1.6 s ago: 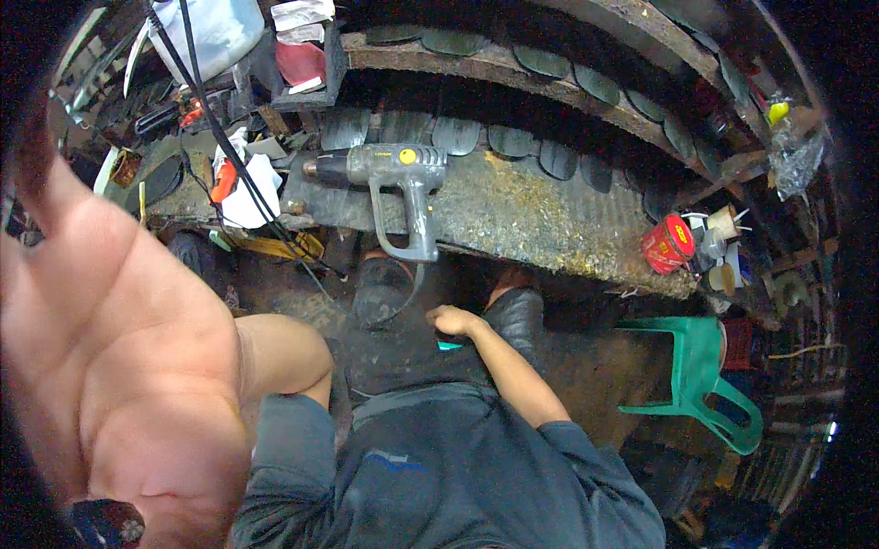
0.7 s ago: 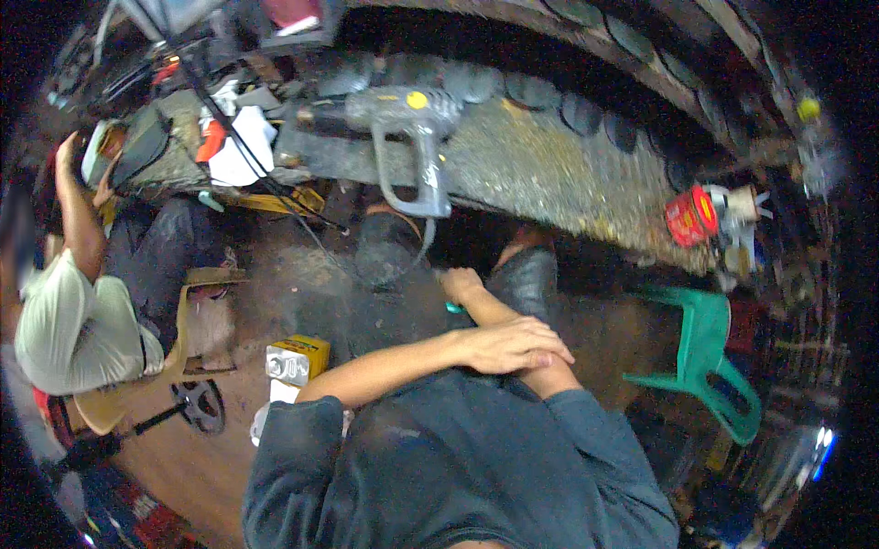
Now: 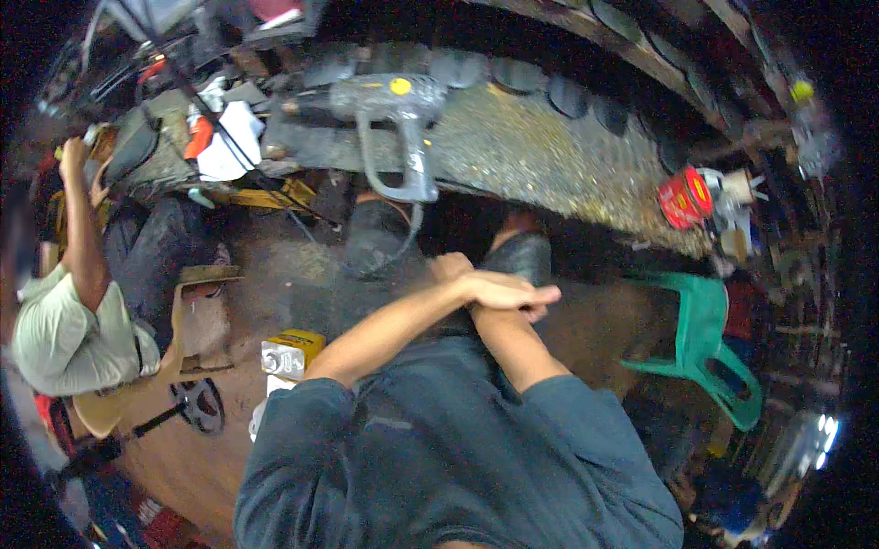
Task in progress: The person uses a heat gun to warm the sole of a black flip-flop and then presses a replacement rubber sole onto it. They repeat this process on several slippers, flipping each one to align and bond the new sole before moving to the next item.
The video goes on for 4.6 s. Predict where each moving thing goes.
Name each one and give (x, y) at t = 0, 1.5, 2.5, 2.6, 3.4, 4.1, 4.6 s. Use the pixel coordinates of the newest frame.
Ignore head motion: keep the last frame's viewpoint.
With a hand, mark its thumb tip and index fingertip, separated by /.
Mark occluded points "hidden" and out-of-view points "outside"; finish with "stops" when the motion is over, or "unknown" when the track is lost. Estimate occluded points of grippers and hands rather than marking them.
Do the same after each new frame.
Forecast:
gray heat gun with yellow dial: (385, 104) (568, 179) (558, 210) (557, 208) (597, 195) (609, 209) (615, 215)
left hand: (558, 297)/(523, 329) (435, 242)/(453, 232) (335, 166)/(322, 136) (327, 167)/(302, 140) (282, 50)/(283, 17) unknown
right hand: (437, 274)/(441, 274) (587, 250)/(568, 217) (550, 277)/(548, 255) (551, 277)/(548, 254) (571, 262)/(576, 239) (574, 274)/(577, 247) (578, 275)/(582, 249)

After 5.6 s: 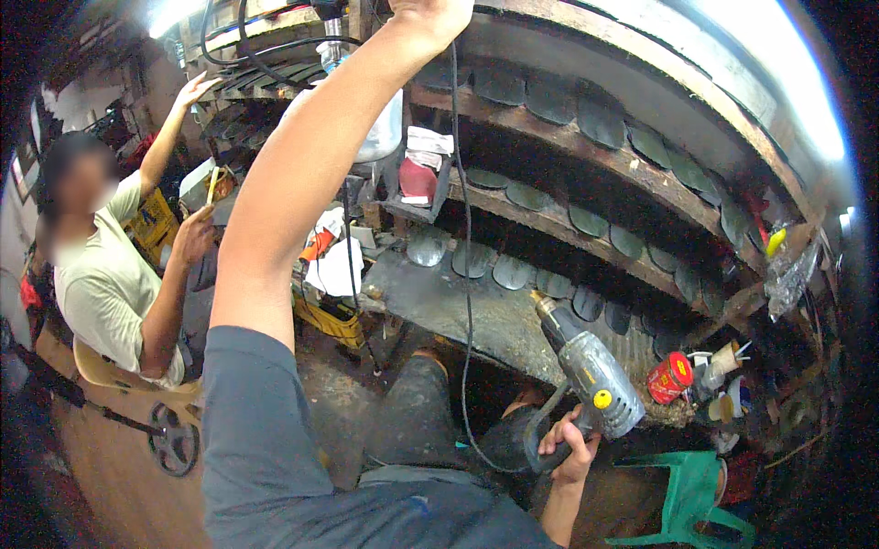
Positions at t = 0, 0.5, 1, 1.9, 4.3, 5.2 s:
gray heat gun with yellow dial: (593, 380) (590, 380) (591, 381) (590, 377) (612, 378) (626, 367)
right hand: (566, 428)/(574, 412) (564, 428)/(572, 411) (566, 427)/(571, 413) (566, 426)/(571, 411) (589, 419)/(590, 409) (602, 414)/(602, 400)

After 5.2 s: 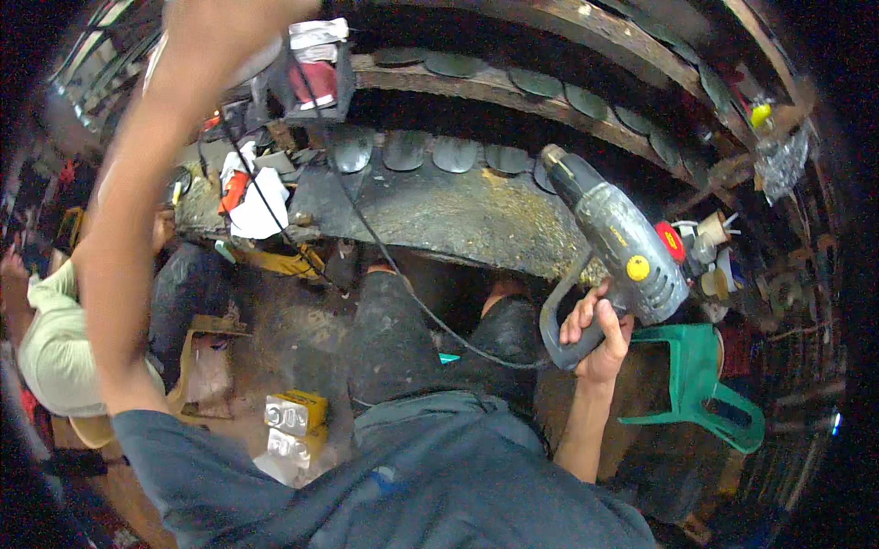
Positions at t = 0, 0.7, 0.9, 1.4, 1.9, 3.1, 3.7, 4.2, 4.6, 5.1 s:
gray heat gun with yellow dial: (621, 244) (637, 285) (566, 298) (559, 218) (576, 213) (585, 212) (664, 245) (687, 238) (693, 238) (710, 249)
glossy black rubber sole: (350, 150) (350, 150) (350, 150) (350, 150) (350, 150) (350, 150) (359, 149) (355, 140) (354, 185) (444, 221)
black flip-flop with pale marks: hidden hidden hidden hidden hidden hidden hidden hidden (372, 95) (511, 170)
left hand: (355, 1)/outside (419, 167)/(415, 156) (467, 123)/(469, 115) (641, 95)/(617, 81) (419, 231)/(424, 221) (592, 323)/(579, 278) (359, 134)/(331, 140) (346, 122)/(344, 122) (340, 204)/(330, 209) (414, 241)/(404, 232)
right hand: (603, 303)/(598, 286) (629, 367)/(620, 336) (582, 359)/(600, 301) (566, 287)/(579, 243) (587, 278)/(596, 255) (605, 284)/(615, 245) (668, 315)/(683, 275) (690, 307)/(707, 270) (695, 307)/(712, 274) (711, 311)/(726, 283)

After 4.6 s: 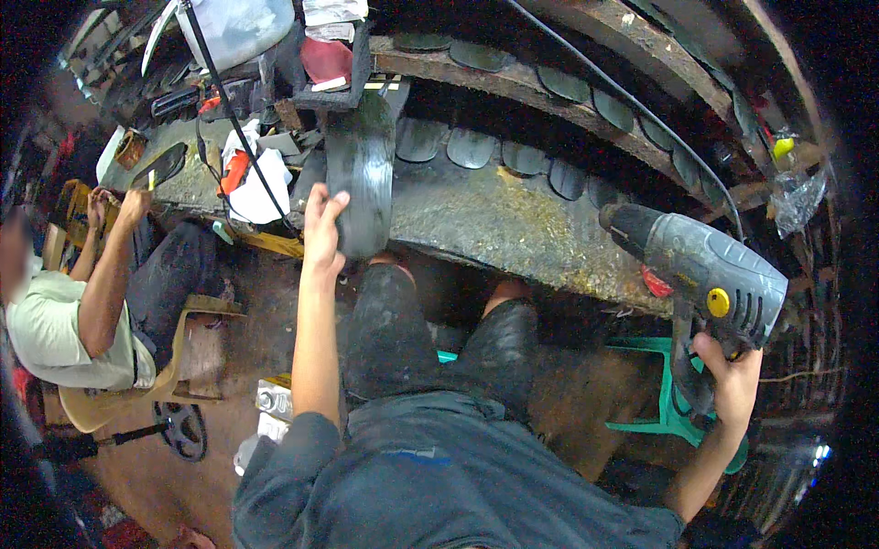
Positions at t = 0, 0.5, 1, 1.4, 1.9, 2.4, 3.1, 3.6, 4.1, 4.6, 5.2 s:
gray heat gun with yellow dial: (705, 272) (720, 286) (636, 263) (612, 245) (619, 241) (654, 269) (641, 272) (647, 272) (643, 274) (635, 274) (630, 265)
glossy black rubber sole: (361, 178) (453, 226) (475, 228) stops
black flip-flop with pale marks: (390, 96) (534, 192) (551, 226) stops
left hand: (344, 194)/(334, 198) (420, 239)/(410, 228) (418, 203)/(414, 195) (357, 272)/(370, 276) (397, 276)/(406, 278) (334, 246)/(360, 198) (629, 313)/(626, 268) (644, 304)/(648, 264) (636, 305)/(650, 272) (634, 315)/(629, 289) (615, 304)/(611, 254)
right hand: (695, 342)/(717, 310) (710, 349)/(729, 321) (645, 315)/(655, 297) (617, 293)/(630, 271) (627, 289)/(637, 268) (679, 327)/(671, 293) (637, 338)/(646, 305) (632, 335)/(639, 303) (630, 340)/(637, 303) (620, 347)/(625, 301) (615, 334)/(620, 287)

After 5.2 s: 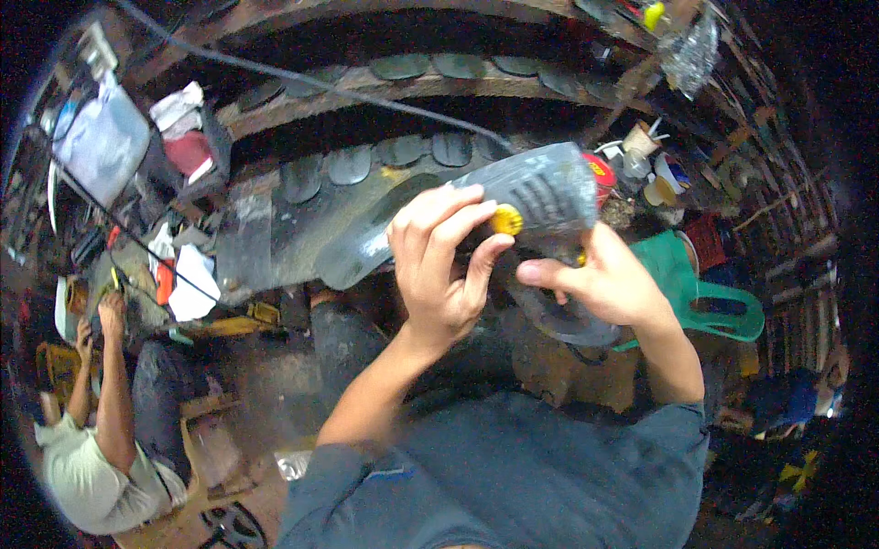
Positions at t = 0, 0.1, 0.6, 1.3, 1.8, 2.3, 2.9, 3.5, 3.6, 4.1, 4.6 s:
gray heat gun with yellow dial: (511, 203) (513, 203) (548, 211) (544, 206) (513, 222) (510, 195) (501, 212) (485, 217) (483, 217) (493, 210) (505, 196)
left hand: (512, 248)/(481, 203) (463, 261)/(423, 182) (252, 290)/(267, 245) (268, 290)/(266, 277) (294, 301)/(296, 264) (273, 296)/(268, 272) (328, 317)/(345, 337) (330, 312)/(341, 282) (330, 315)/(340, 283) stops
right hand: (528, 276)/(520, 227) (544, 272)/(541, 227) (596, 275)/(592, 222) (574, 262)/(581, 225) (554, 273)/(558, 242) (562, 250)/(554, 236) (534, 258)/(539, 222) (508, 267)/(510, 231) (507, 266)/(510, 230) (515, 258)/(520, 224) (524, 239)/(534, 217)

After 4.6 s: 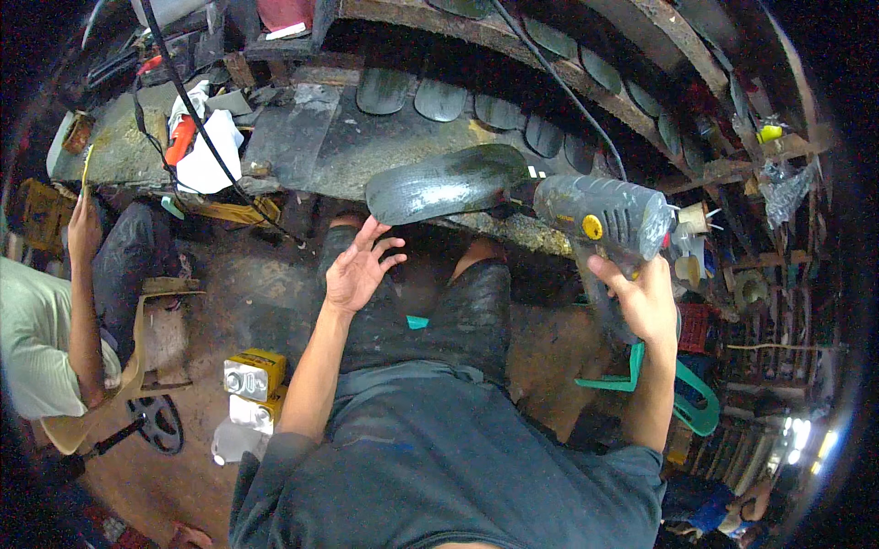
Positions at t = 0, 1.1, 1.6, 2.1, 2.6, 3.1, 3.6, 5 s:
gray heat gun with yellow dial: (593, 213) (579, 149) (551, 147) (505, 150) (453, 153) (474, 206) (592, 188) (612, 206)
glossy black rubber sole: (445, 184) (445, 184) (445, 184) (445, 184) (445, 184) (445, 184) (445, 184) (425, 125)
left hand: (350, 249)/(376, 216) (348, 251)/(375, 220) (347, 250)/(379, 219) (352, 251)/(383, 219) (350, 249)/(387, 217) (343, 241)/(387, 216) (346, 236)/(366, 228) (411, 152)/(390, 91)
right hand: (594, 262)/(607, 245) (586, 188)/(598, 188) (571, 188)/(582, 189) (532, 196)/(545, 180) (485, 201)/(500, 180) (503, 265)/(510, 217) (596, 238)/(609, 223) (614, 253)/(626, 226)

